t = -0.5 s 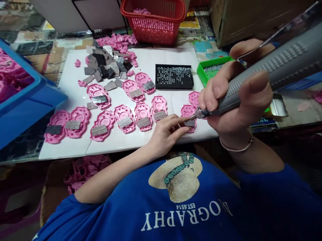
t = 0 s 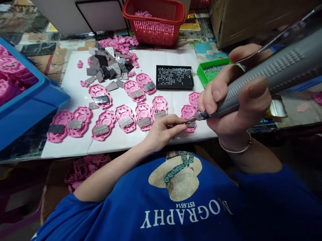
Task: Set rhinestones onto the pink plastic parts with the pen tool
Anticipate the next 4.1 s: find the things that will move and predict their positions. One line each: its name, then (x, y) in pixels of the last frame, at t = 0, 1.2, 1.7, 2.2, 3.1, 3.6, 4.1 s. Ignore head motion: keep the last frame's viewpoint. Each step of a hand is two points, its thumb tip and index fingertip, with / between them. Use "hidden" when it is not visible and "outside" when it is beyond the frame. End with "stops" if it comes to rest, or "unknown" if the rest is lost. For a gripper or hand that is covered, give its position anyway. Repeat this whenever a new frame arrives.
grey electric pen tool: (269, 75) (252, 76) hidden hidden outside outside (290, 60)
pink plastic part with grey plate: (188, 118) (188, 117) (187, 116) (187, 120) (207, 97) (203, 98) (203, 98)
left hand: (190, 127)/(191, 125) (187, 138)/(193, 130) (188, 136)/(193, 126) (186, 137)/(193, 130) (207, 110)/(208, 99) (165, 109)/(167, 99) (157, 117)/(158, 106)

